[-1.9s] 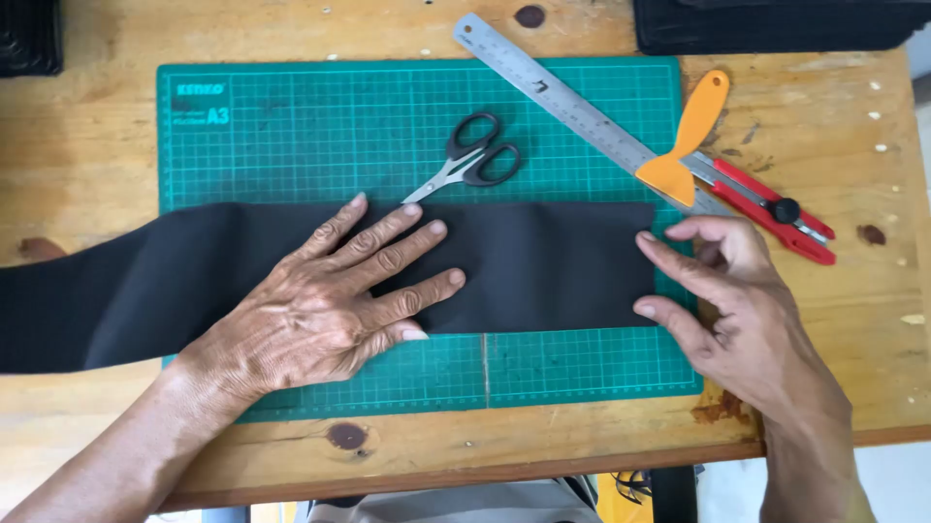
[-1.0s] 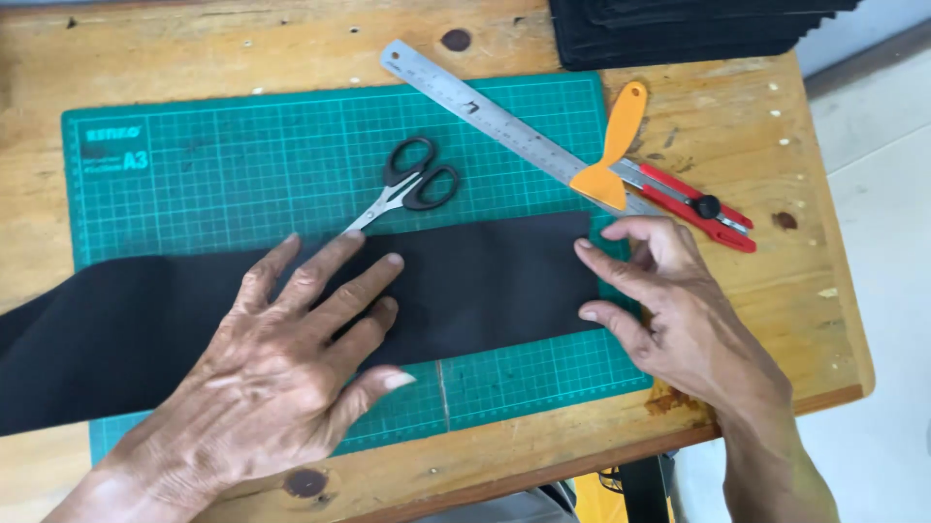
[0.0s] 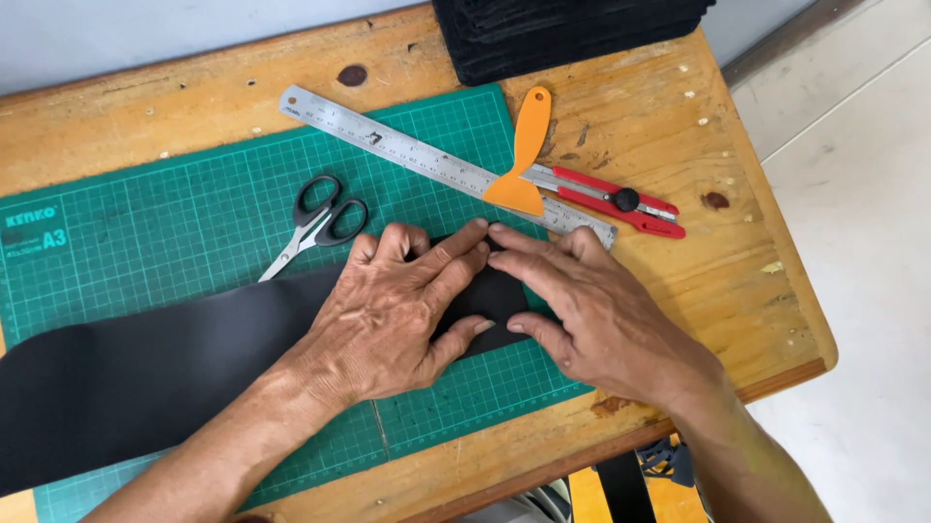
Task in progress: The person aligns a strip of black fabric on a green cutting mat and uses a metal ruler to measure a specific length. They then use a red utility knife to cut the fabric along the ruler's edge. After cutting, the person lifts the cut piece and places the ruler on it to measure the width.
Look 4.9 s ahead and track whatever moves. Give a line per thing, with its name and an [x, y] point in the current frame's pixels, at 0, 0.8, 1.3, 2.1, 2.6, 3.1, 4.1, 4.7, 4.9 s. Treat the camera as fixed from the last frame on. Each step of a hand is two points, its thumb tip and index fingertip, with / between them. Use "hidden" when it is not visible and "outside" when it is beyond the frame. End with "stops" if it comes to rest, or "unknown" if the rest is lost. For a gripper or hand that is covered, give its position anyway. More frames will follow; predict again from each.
black fabric strip: [284, 327] [282, 330] [223, 355] [311, 333] [302, 339] [267, 351] stops
left hand: [484, 327]/[487, 245] [493, 348]/[486, 245] [430, 360]/[431, 269] [295, 387]/[272, 297] [261, 385]/[258, 306] [214, 398]/[220, 325] [206, 433]/[202, 332] [218, 439]/[208, 338] [220, 438]/[209, 340]

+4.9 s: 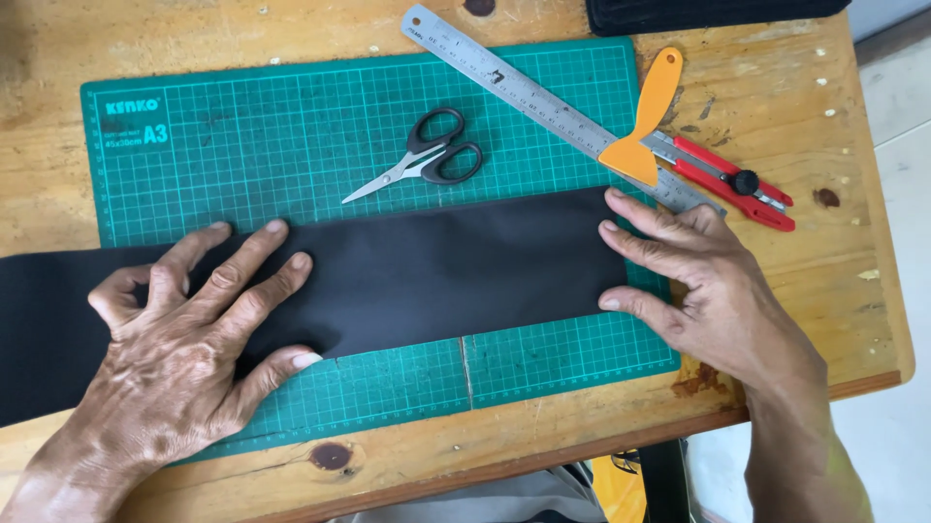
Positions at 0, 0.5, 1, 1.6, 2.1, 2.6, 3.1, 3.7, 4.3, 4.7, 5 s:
black fabric strip: [356, 283] [283, 290] [340, 270] [337, 265] [338, 267] [354, 275] [374, 273] stops
left hand: [309, 364]/[304, 264] [495, 289]/[485, 210] [525, 299]/[561, 229] [522, 302]/[559, 228] [521, 302]/[554, 235] [574, 291]/[614, 228] [589, 306]/[606, 226] stops
right hand: [602, 303]/[599, 231] [601, 305]/[599, 227] [602, 299]/[628, 194] [598, 303]/[591, 231] [598, 304]/[590, 239] [599, 301]/[593, 243] [620, 287]/[604, 228] [617, 292]/[607, 225] [615, 291]/[600, 229] [639, 276]/[646, 217] [631, 275]/[633, 213]

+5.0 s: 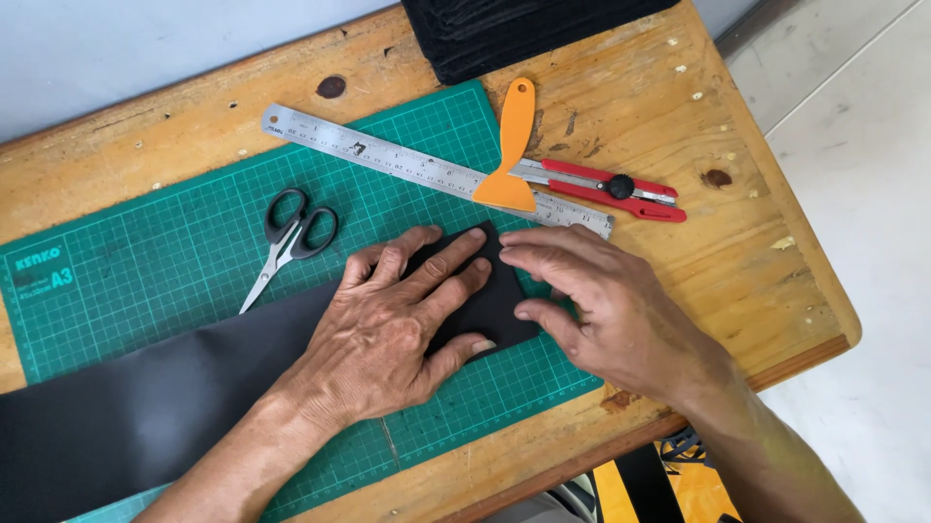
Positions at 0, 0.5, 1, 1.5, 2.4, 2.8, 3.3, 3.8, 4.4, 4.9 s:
black fabric strip: [255, 360] [252, 366] [248, 365] [204, 392] [297, 366] [283, 369] [268, 374] [253, 376] [227, 385] [211, 397]
red utility knife: [605, 189] [605, 189] [605, 189] [605, 189] [605, 189] [605, 189] [605, 189] [605, 189] [578, 192] [592, 178]
left hand: [486, 345]/[486, 263] [484, 350]/[482, 268] [479, 351]/[467, 261] [413, 378]/[421, 304] [237, 439]/[252, 368] [218, 443]/[218, 380] [206, 447]/[184, 378] [207, 438]/[190, 371] [214, 438]/[193, 370] [199, 444]/[189, 378]
right hand: [515, 306]/[497, 248] [514, 325]/[467, 241] [501, 328]/[487, 295] [497, 334]/[496, 309] [520, 328]/[509, 296] [518, 325]/[512, 297] [522, 330]/[514, 297] [501, 328]/[501, 307] [478, 211]/[479, 198] [430, 206]/[435, 165]

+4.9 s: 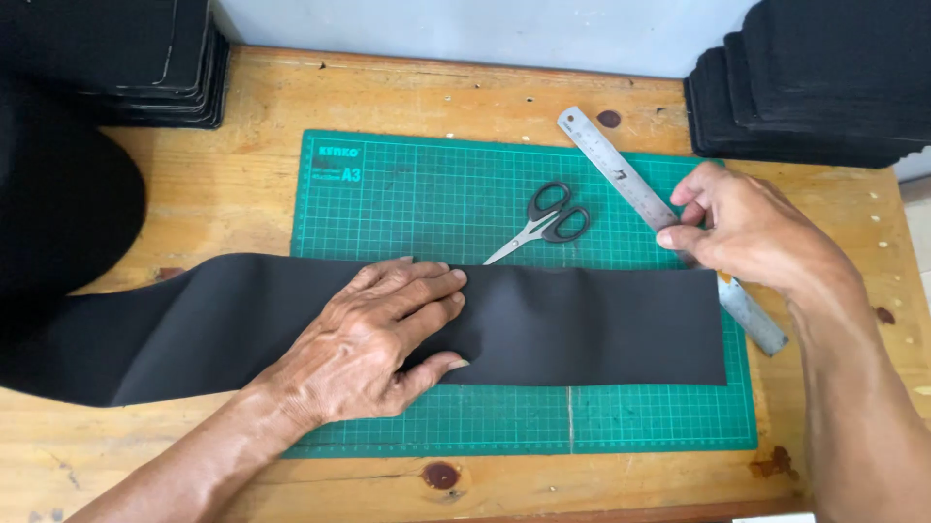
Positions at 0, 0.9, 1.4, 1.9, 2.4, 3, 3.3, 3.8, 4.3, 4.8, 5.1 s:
black fabric strip: [480, 323] [429, 334] [422, 342] [424, 346] [473, 326] stops
metal ruler: [663, 221] [471, 309] [461, 308] [452, 320] [447, 323] stops
red utility knife: [787, 271] [821, 260] stops
left hand: [461, 357]/[461, 301] [440, 354]/[458, 307] [455, 374]/[456, 300] [455, 370]/[456, 281] [452, 370]/[450, 280] [446, 370]/[451, 279] [447, 373]/[452, 282] [443, 373]/[451, 283] [448, 376]/[453, 284] [449, 407]/[452, 282] [450, 409]/[451, 282]
right hand: [665, 241]/[673, 210] [462, 317]/[497, 267] [454, 308]/[501, 296] [544, 334]/[551, 286] [631, 353]/[645, 300] [629, 353]/[642, 303] [632, 353]/[650, 306] [637, 356]/[653, 316] stops

